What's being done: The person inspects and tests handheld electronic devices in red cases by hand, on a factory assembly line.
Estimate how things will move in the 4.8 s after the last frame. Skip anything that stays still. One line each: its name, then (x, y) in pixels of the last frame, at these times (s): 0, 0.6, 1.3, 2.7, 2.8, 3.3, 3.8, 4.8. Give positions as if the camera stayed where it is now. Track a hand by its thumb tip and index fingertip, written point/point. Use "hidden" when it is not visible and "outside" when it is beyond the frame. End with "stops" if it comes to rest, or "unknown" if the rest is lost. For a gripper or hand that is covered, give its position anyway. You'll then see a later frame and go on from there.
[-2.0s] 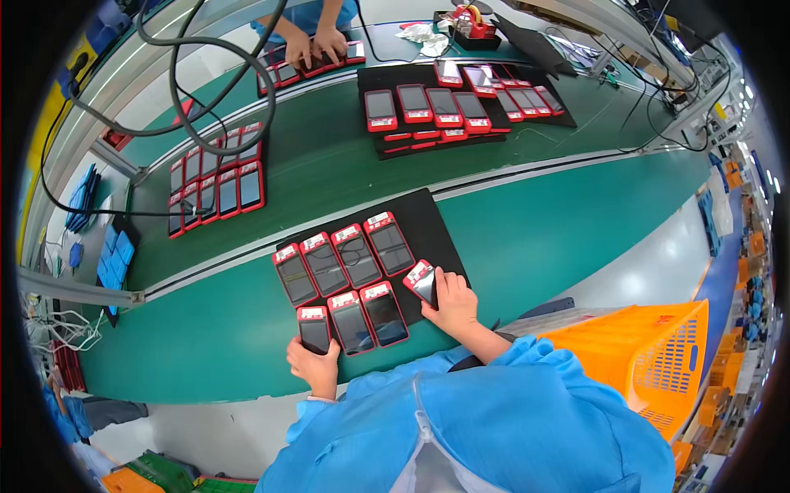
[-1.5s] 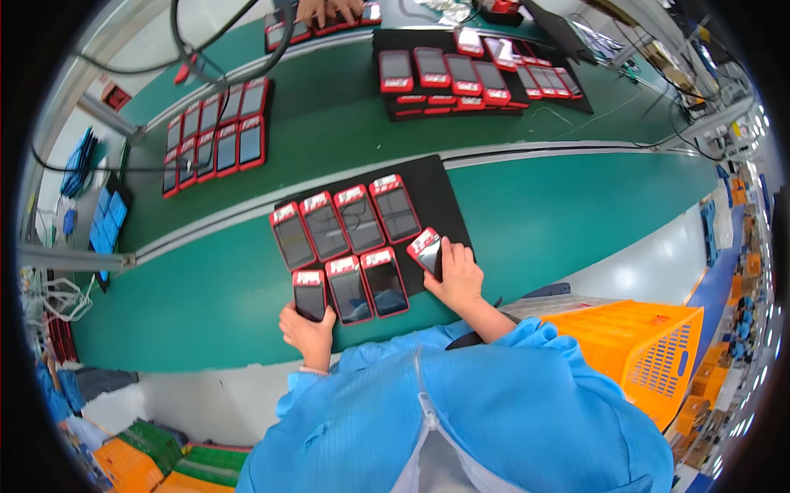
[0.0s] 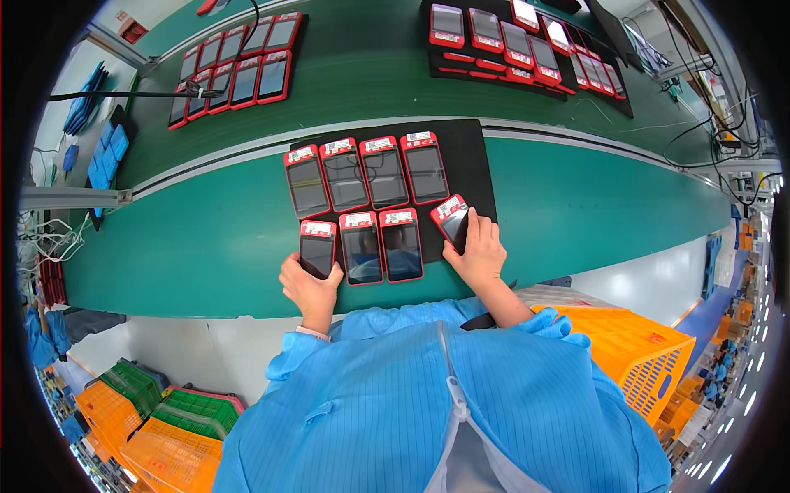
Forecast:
red handheld device with dark screen: (317, 250) (315, 250) (317, 215) (367, 291) (366, 296) (370, 304) (369, 291) (374, 301)
red handheld device with dark screen: (454, 223) (456, 223) (486, 191) (489, 242) (485, 246) (488, 255) (486, 248) (493, 254)
left hand: (336, 266)/(298, 255) (329, 261)/(294, 250) (271, 201)/(339, 186) (308, 313)/(400, 255) (306, 321)/(407, 266) (297, 336)/(422, 287) (306, 317)/(417, 270) (321, 341)/(419, 248)
right hand: (451, 242)/(475, 208) (452, 243)/(480, 209) (523, 164)/(465, 158) (544, 205)/(446, 214) (544, 207)/(441, 222) (551, 213)/(437, 238) (546, 208)/(436, 230) (554, 217)/(449, 230)

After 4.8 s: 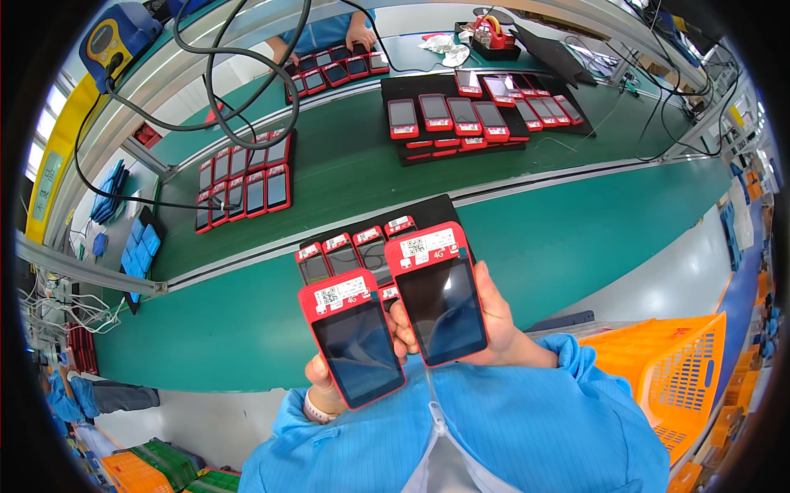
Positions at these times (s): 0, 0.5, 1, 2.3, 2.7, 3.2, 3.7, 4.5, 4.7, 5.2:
red handheld device with dark screen: (353, 339) (357, 337) (359, 334) (363, 329) (363, 327) (366, 321) (326, 332) (336, 332) stops
red handheld device with dark screen: (437, 295) (439, 295) (438, 294) (437, 290) (435, 289) (429, 287) (447, 280) (458, 276) (466, 275) (466, 275)
red handheld device with dark screen: (402, 237) (402, 237) (402, 237) (402, 237) (402, 237) (402, 237) (402, 237) (402, 237) (403, 253) (400, 226)
left hand: (314, 361)/(388, 303) (319, 351)/(391, 303) (315, 353)/(399, 305) (321, 337)/(398, 303) (324, 333)/(399, 302) (328, 324)/(392, 299) (310, 331)/(327, 322) (326, 302)/(299, 289) (342, 287)/(299, 266) (327, 276)/(294, 251)
right hand: (484, 255)/(398, 284) (482, 255)/(400, 286) (482, 251)/(400, 282) (473, 251)/(399, 283) (473, 251)/(399, 281) (461, 253)/(402, 277) (464, 259)/(439, 270) (444, 265)/(455, 236) (415, 271)/(421, 228) (410, 249)/(417, 207)

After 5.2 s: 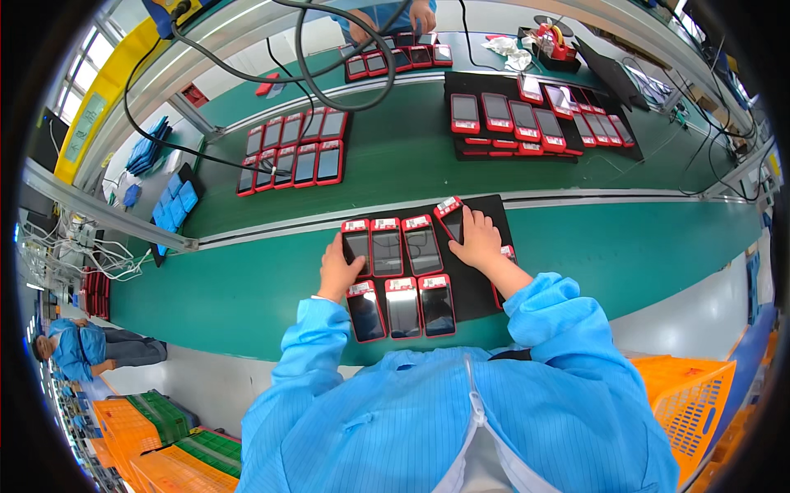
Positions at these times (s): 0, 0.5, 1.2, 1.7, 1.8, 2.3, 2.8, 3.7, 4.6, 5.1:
red handheld device with dark screen: (357, 248) (337, 265) (343, 264) (335, 261) (334, 261) (337, 259) (334, 260) (333, 259) (343, 238) (348, 238)
red handheld device with dark screen: (456, 223) (434, 244) (444, 252) (431, 251) (433, 250) (435, 247) (438, 247) (434, 247) (445, 222) (451, 223)
left hand: (366, 262)/(337, 232) (381, 268)/(350, 229) (382, 259)/(352, 231) (382, 253)/(350, 244) (382, 253)/(350, 246) (382, 254)/(351, 245) (380, 253)/(349, 244) (379, 253)/(348, 244) (370, 259)/(339, 249) (368, 261)/(338, 251)
right hand: (453, 247)/(467, 207) (460, 241)/(472, 204) (467, 235)/(476, 197) (463, 235)/(466, 186) (464, 236)/(464, 189) (464, 235)/(465, 194) (465, 235)/(464, 191) (462, 236)/(464, 192) (453, 241)/(458, 200) (452, 242)/(456, 202)

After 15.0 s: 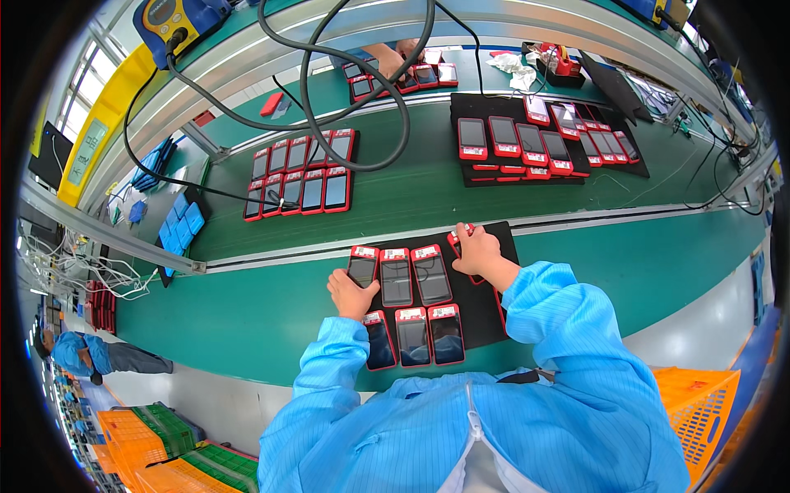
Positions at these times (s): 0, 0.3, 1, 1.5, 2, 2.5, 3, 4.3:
left hand: (374, 283)/(346, 272) (375, 281)/(346, 270) (385, 276)/(356, 268) (387, 276)/(357, 268) (379, 281)/(348, 270) (376, 283)/(347, 272) (374, 283)/(345, 272) (401, 283)/(379, 264)
right hand: (459, 264)/(462, 223) (458, 262)/(462, 220) (469, 260)/(472, 217) (470, 260)/(473, 217) (461, 262)/(464, 220) (460, 264)/(463, 222) (460, 263)/(461, 222) (414, 291)/(432, 246)

